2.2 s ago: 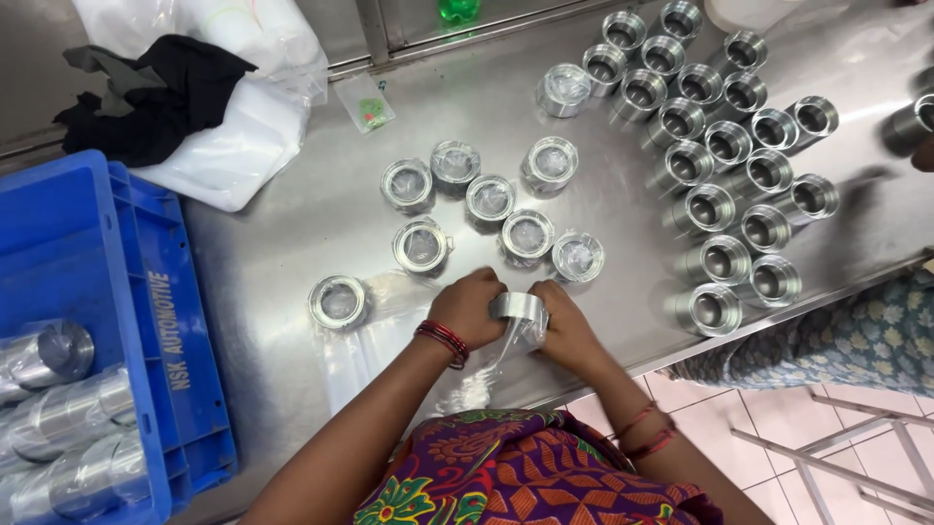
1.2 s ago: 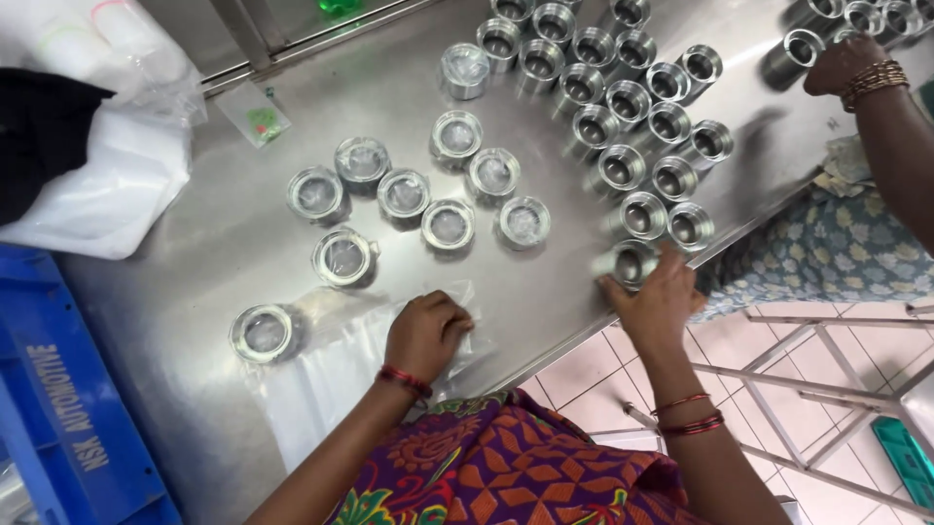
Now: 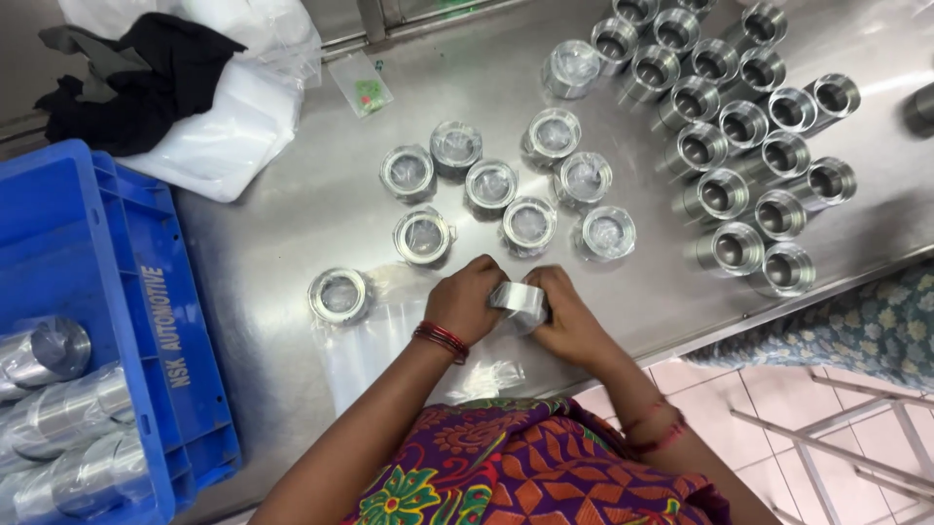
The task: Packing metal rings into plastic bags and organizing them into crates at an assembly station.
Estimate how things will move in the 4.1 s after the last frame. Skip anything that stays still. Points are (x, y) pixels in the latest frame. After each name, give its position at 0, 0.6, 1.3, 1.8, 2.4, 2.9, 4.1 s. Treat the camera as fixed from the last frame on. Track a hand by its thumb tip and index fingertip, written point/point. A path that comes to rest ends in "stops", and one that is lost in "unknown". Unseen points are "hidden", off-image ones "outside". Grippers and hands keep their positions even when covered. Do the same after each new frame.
metal ring: (518, 302) (537, 300) (550, 307) (550, 309) (577, 294) (665, 267) (731, 222)
clear plastic bag: (518, 314) (537, 300) (550, 307) (550, 309) (575, 295) (660, 267) (725, 225)
left hand: (507, 307)/(507, 281) (518, 305)/(518, 266) (516, 299)/(523, 267) (501, 280)/(524, 270) (590, 313)/(573, 257) (679, 273)/(664, 235) (772, 192)/(767, 177)
right hand: (522, 316)/(531, 288) (554, 319)/(563, 290) (557, 349)/(567, 273) (557, 350)/(567, 276) (597, 324)/(608, 259) (725, 292)/(655, 260) (775, 219)/(710, 193)

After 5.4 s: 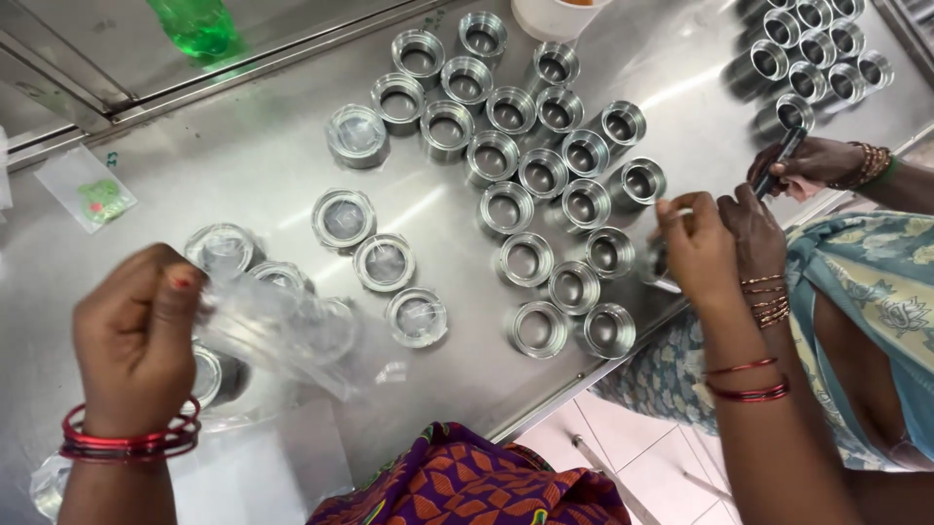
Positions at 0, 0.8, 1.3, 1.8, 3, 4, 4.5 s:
metal ring in plastic bag: (416, 316) (416, 316) (416, 316) (416, 316) (416, 316) (416, 316) (243, 254)
metal ring: (664, 260) (715, 250) (715, 250) (715, 250) hidden hidden hidden
metal ring: (539, 330) (539, 330) (500, 396) (413, 441) (394, 434) (412, 361) (272, 309)
metal ring in plastic bag: (355, 134) (355, 134) (355, 134) (355, 134) (355, 134) (353, 140) (232, 161)
metal ring in plastic bag: (323, 329) (323, 329) (323, 329) (323, 329) (323, 329) (323, 329) (222, 338)
clear plastic bag: (277, 332) (359, 442) (407, 435) (401, 426) (396, 443) (402, 373) (253, 317)
left hand: (179, 261)/(194, 302) (306, 367)/(289, 374) (405, 444)/(405, 430) (394, 426)/(397, 414) (389, 436)/(384, 387) (380, 228)/(366, 162) (252, 267)/(237, 223)
right hand: (670, 203)/(666, 209) (538, 345)/(548, 297) (490, 417)/(513, 353) (452, 438)/(455, 388) (388, 426)/(401, 407) (379, 399)/(414, 288) (280, 340)/(273, 244)

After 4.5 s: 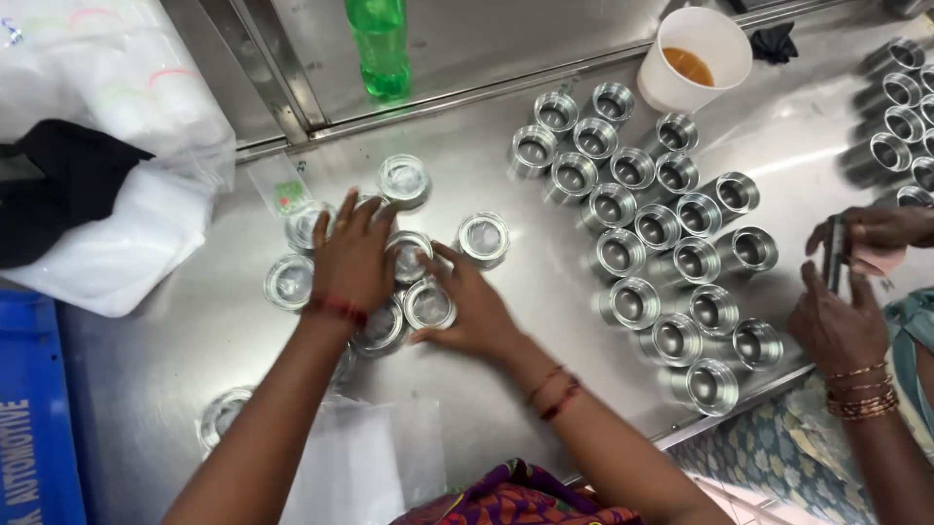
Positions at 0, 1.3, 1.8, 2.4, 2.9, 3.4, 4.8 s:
metal ring: (574, 174) (459, 423) (476, 385) (458, 247) stops
metal ring: (633, 303) (633, 303) (633, 303) (603, 324) (505, 406) (446, 401) (501, 278)
metal ring: (620, 252) (620, 252) (620, 252) (620, 252) (620, 252) (620, 252) (551, 367)
clear plastic bag: (429, 305) (415, 338) hidden hidden hidden hidden hidden
left hand: (406, 269)/(401, 231) (449, 425)/(451, 415) (456, 406)/(452, 383) (422, 454)/(415, 449) (452, 451)/(449, 444) (442, 437)/(435, 400) (446, 431)/(445, 419)
right hand: (420, 335)/(435, 252) (447, 457)/(436, 403) (471, 434)/(473, 390) (579, 347)/(617, 295) (495, 447)/(478, 384) (467, 396)/(466, 380) (540, 382)/(555, 329)

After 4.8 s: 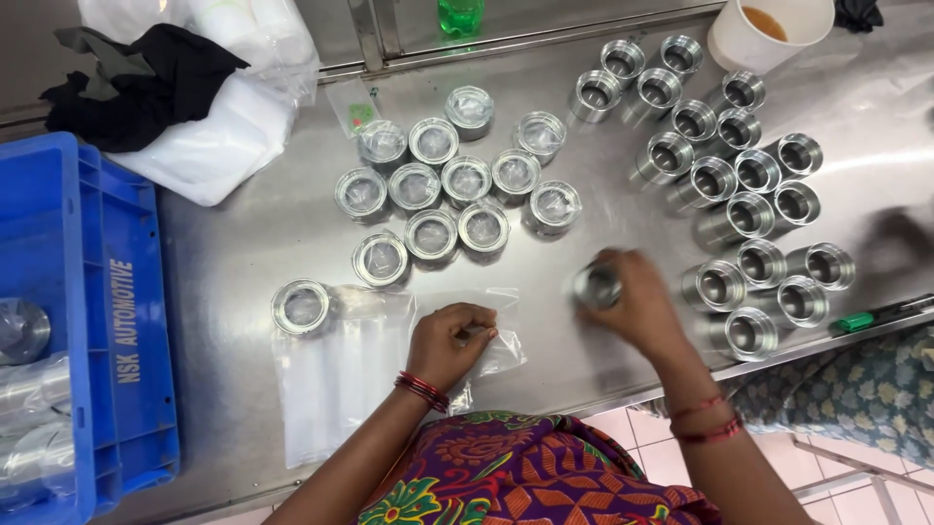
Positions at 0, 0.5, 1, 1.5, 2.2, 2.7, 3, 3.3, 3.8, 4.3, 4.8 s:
metal ring: (597, 286) (510, 331) (519, 312) (608, 261) (560, 256) stops
metal ring: (750, 334) (750, 334) (750, 334) (750, 334) (613, 338) (553, 316) (505, 331) (509, 322) (616, 245) stops
metal ring: (719, 286) (719, 286) (719, 286) (719, 286) (719, 286) (719, 286) (719, 286) (719, 286) (719, 286) (555, 352) (531, 347)
left hand: (492, 332)/(491, 323) (511, 313)/(512, 306) (502, 331)/(510, 293) (463, 367)/(468, 354) (501, 339)/(497, 337) (514, 316)/(508, 313) (487, 321)/(488, 314) (492, 330)/(492, 312) (463, 377)/(462, 371) (501, 350)/(501, 340) (506, 342)/(507, 323)
right hand: (582, 303)/(603, 255) (514, 370)/(507, 290) (527, 322)/(532, 305) (601, 310)/(604, 285) (579, 355)/(632, 300) (547, 326)/(537, 273) (498, 327)/(497, 312) (513, 360)/(511, 320) (646, 303)/(682, 255) (548, 366)/(560, 315) (506, 344)/(516, 315)

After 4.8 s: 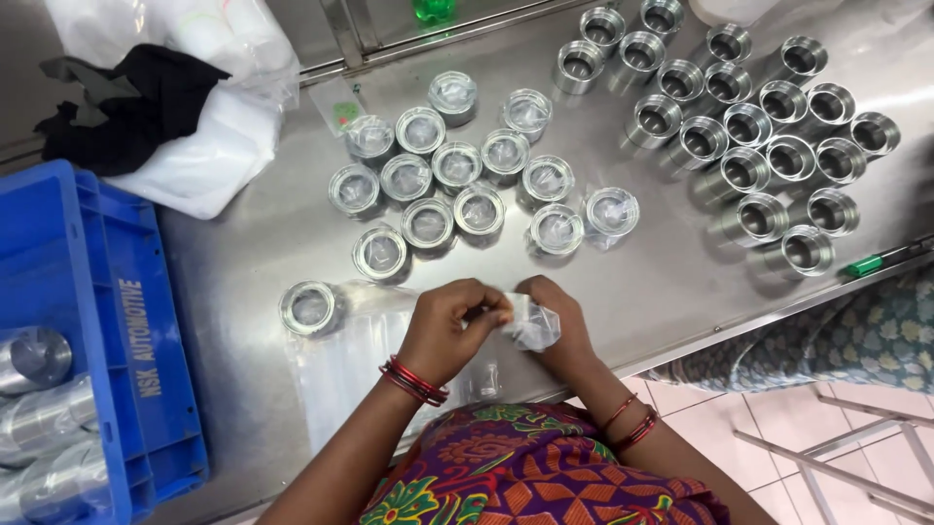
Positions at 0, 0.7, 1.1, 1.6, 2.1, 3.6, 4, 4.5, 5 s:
metal ring: (531, 321) (606, 264) (596, 266) stops
metal ring: (762, 217) (762, 217) (709, 254) (569, 326) (508, 309) (507, 267) stops
metal ring: (807, 249) (807, 249) (807, 249) (807, 249) hidden (549, 330) (493, 338) (567, 338) (640, 279)
left hand: (507, 319)/(506, 300) (487, 351)/(484, 344) (505, 332)/(503, 328) (528, 330)/(526, 326) (495, 326)/(491, 299) (490, 350)/(486, 346) (484, 356)/(485, 325) (506, 349)/(502, 310) (533, 306)/(512, 242)
right hand: (509, 322)/(516, 294) (613, 304)/(620, 265) (682, 271)/(716, 241) (559, 344)/(551, 302) (517, 324)/(512, 293) (531, 342)/(537, 305) (490, 349)/(503, 326) (566, 341)/(572, 320) (611, 295)/(629, 256)

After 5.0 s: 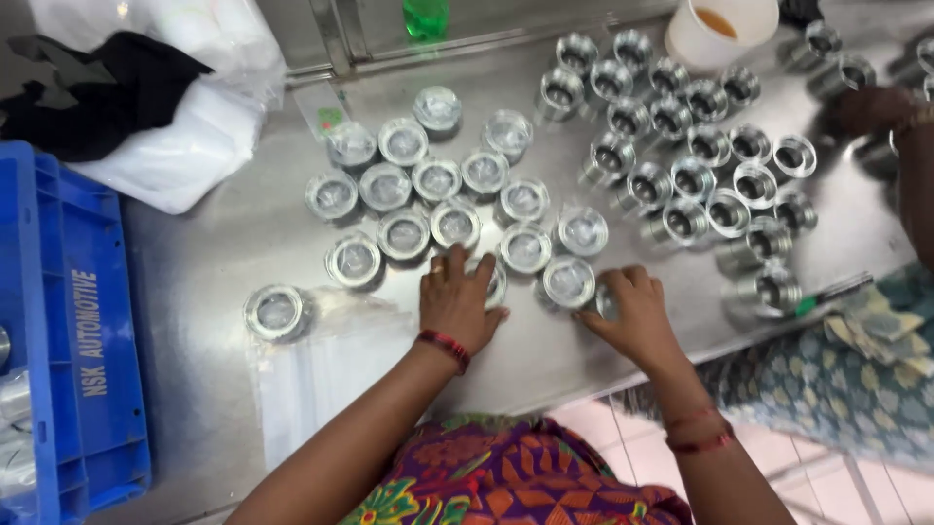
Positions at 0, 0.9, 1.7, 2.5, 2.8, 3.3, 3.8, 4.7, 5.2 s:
metal ring: (522, 201) (522, 201) (522, 201) (522, 201) (522, 201) (487, 212) (498, 258) (124, 256) hidden
metal ring: (525, 248) hidden outside hidden hidden hidden hidden hidden hidden
metal ring: (581, 230) hidden outside hidden hidden hidden hidden hidden hidden
metal ring: (568, 281) (568, 281) (568, 281) (568, 281) (540, 283) hidden hidden hidden hidden
metal ring: (485, 281) hidden outside hidden hidden hidden hidden hidden hidden
metal ring: (610, 298) (559, 221) outside hidden hidden hidden hidden hidden hidden
metal ring in plastic bag: (404, 233) (404, 233) (404, 233) (404, 233) (404, 233) (404, 233) (277, 247) (44, 271) (5, 280)
metal ring in plastic bag: (353, 261) (353, 261) (353, 261) (353, 261) (353, 261) (341, 222) (220, 243) (3, 283) outside
left hand: (505, 318)/(488, 253) (532, 267)/(535, 229) outside (39, 342)/(36, 293) (73, 269)/(37, 212) (356, 259)/(327, 200) (395, 253)/(402, 215) outside/(22, 230) outside
right hand: (581, 311)/(601, 275) (557, 241)/(560, 190) outside (99, 331)/(84, 292) (490, 294)/(541, 245) (467, 230)/(469, 183) (465, 287)/(482, 239) outside (18, 263)/(61, 215)

